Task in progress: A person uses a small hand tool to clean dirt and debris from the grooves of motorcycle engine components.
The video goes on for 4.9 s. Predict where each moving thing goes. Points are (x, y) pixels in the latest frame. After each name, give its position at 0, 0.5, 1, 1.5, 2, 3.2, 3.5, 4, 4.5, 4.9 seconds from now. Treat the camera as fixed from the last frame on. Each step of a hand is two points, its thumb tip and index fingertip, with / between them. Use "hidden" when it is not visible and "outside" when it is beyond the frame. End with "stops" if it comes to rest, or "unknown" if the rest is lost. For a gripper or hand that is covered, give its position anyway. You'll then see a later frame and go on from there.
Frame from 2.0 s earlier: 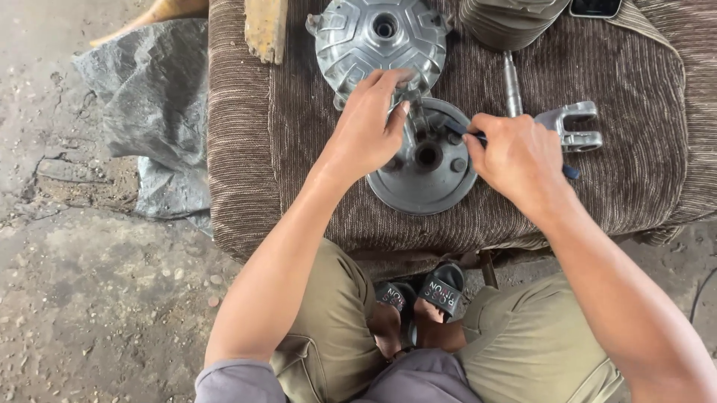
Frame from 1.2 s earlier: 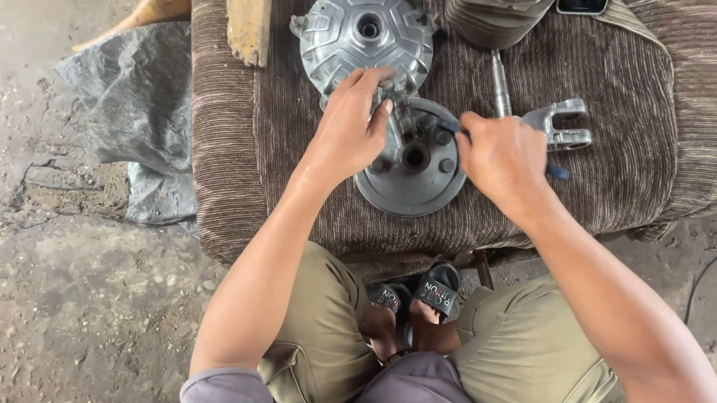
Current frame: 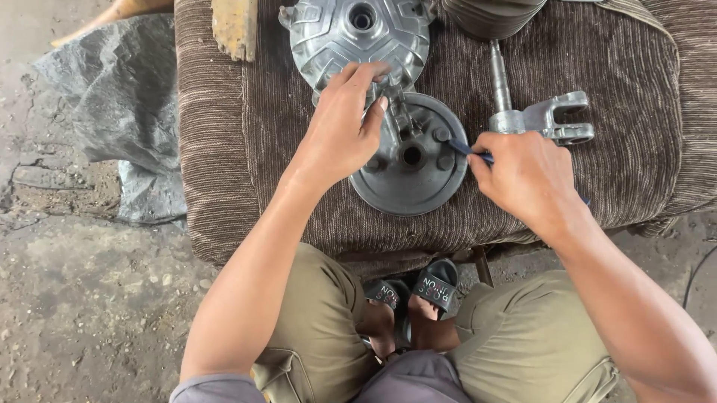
small blue-handled brush: (518, 171) (518, 159) (506, 147) (510, 134) (499, 115) (483, 136) (481, 163) (495, 179) (492, 179) (474, 187)
right hand: (472, 157)/(477, 153) (467, 159)/(473, 150) (462, 160)/(461, 148) (457, 154)/(457, 143) (465, 151)/(442, 141) (447, 167)/(434, 166) (445, 192)/(431, 185) (443, 192)/(443, 190) (445, 178)/(445, 178) (425, 190)/(428, 192)

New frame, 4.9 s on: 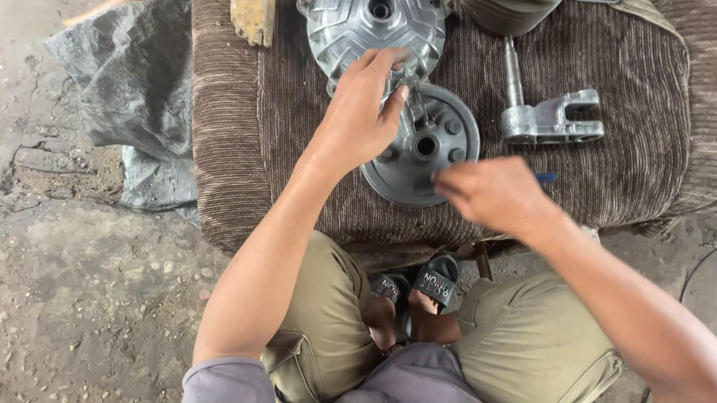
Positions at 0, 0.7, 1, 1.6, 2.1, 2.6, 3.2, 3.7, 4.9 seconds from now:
small blue-handled brush: (485, 180) (465, 201) (476, 184) (490, 194) (471, 203) (484, 192) (490, 187) (496, 187) (499, 174)
right hand: (437, 182)/(439, 184) (418, 198)/(422, 187) (426, 177)/(429, 174) (442, 190)/(441, 185) (435, 193)/(425, 183) (434, 176)/(437, 173) (445, 183)/(444, 183) (453, 185)/(450, 183) (459, 175)/(452, 175)

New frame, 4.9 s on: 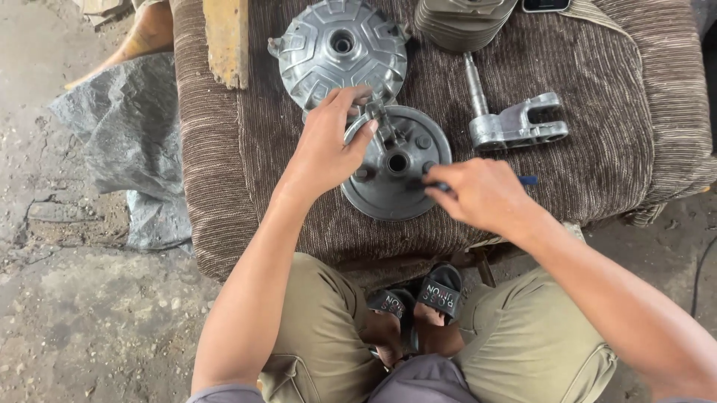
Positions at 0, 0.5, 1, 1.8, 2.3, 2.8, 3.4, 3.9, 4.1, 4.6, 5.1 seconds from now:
small blue-handled brush: (470, 184) (469, 190) (460, 195) (470, 188) (462, 196) (460, 199) (465, 182) (454, 191) stops
left hand: (369, 125)/(366, 92) (370, 123)/(366, 92) (382, 105)/(378, 76) (377, 136)/(372, 115) (362, 139)/(357, 109) (359, 144)/(352, 117) (361, 157)/(354, 128) (360, 168)/(352, 153) stops
right hand: (432, 189)/(428, 189) (430, 198)/(424, 196) (423, 201)/(418, 197) (430, 194)/(427, 189) (424, 201)/(421, 197) (423, 204)/(420, 202) (427, 185)/(429, 179) (411, 192)/(419, 188) (405, 195)/(413, 196) (411, 196)/(415, 196) (412, 197)/(414, 196)

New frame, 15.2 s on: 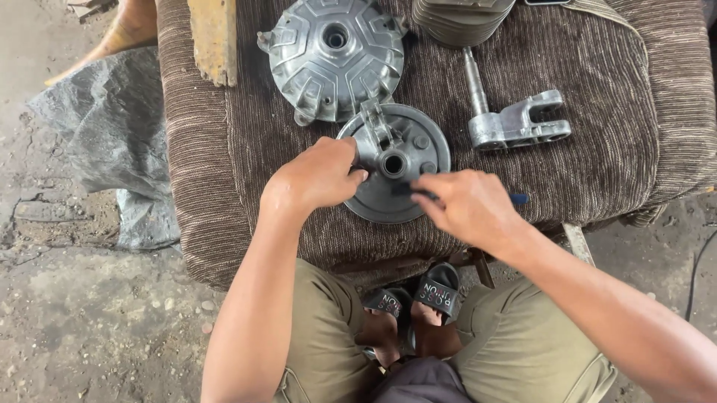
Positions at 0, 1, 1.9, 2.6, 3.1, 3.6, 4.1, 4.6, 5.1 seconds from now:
small blue-handled brush: (459, 194) (458, 196) (454, 202) (457, 201) (456, 203) (459, 191) (456, 197) (449, 211) (450, 210)
right hand: (419, 195)/(416, 196) (421, 198)/(418, 195) (415, 208)/(413, 203) (418, 205)/(416, 200) (418, 205)/(415, 203) (421, 191)/(419, 188) (417, 200)/(413, 195) (410, 214)/(409, 209) (410, 213)/(409, 212)

